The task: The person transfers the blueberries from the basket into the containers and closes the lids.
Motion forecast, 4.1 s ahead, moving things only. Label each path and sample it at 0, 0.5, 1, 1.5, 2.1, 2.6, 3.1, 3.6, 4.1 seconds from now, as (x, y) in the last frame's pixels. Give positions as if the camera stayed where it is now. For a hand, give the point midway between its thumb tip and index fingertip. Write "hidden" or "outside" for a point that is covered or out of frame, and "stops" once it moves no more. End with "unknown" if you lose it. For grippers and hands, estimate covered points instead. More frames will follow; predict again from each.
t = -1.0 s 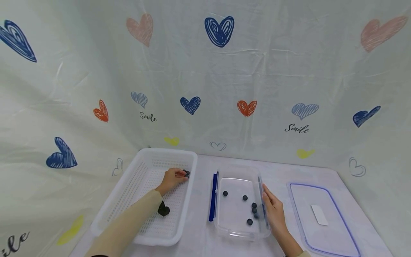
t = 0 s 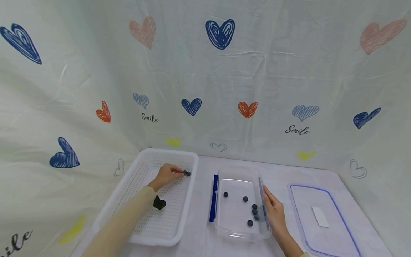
dark blueberry: (182, 172) (180, 169) (181, 165) (186, 163) (196, 165) (205, 166) (216, 170) (226, 177) (231, 186)
left hand: (180, 175) (176, 171) (177, 166) (181, 164) (192, 165) (202, 168) (212, 172) (222, 178) (228, 188)

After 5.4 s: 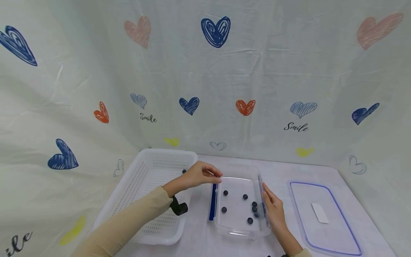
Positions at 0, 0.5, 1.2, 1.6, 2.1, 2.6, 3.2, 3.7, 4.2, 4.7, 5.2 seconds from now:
left hand: (219, 180) (203, 164) (184, 158) (178, 159) (175, 162) (176, 166) (177, 170) (179, 172) stops

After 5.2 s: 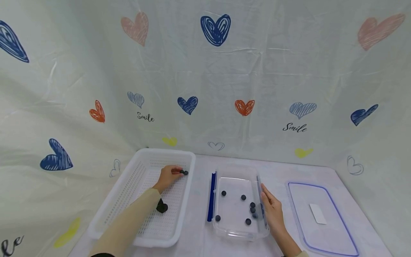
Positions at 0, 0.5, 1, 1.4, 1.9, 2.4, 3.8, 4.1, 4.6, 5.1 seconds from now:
dark blueberry: (182, 171) (181, 172) (179, 170) (177, 167) (175, 164) (176, 160) (209, 163) (216, 165) (226, 169) (231, 176)
left hand: (180, 174) (179, 174) (178, 172) (174, 168) (173, 166) (174, 162) (207, 165) (214, 166) (224, 170) (230, 178)

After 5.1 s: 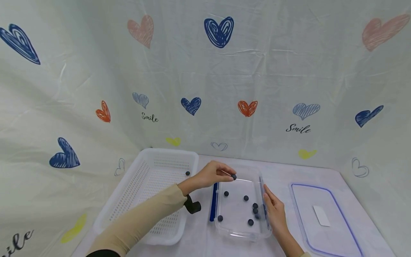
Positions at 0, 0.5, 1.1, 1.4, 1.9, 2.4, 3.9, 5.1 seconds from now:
dark blueberry: (234, 176) (239, 188) (252, 216) stops
left hand: (233, 178) (236, 185) (227, 174) (217, 164) (199, 154) (186, 157) (184, 172) (185, 173)

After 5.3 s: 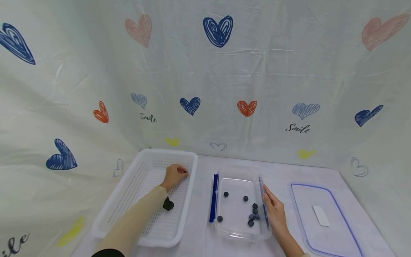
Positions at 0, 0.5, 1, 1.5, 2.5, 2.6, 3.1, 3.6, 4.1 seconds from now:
dark blueberry: (187, 173) (185, 172) (183, 168) (184, 164) (209, 164) (213, 166) (225, 174) (231, 182) (233, 191)
left hand: (184, 174) (182, 174) (179, 170) (181, 166) (207, 165) (211, 167) (222, 175) (229, 183) (232, 192)

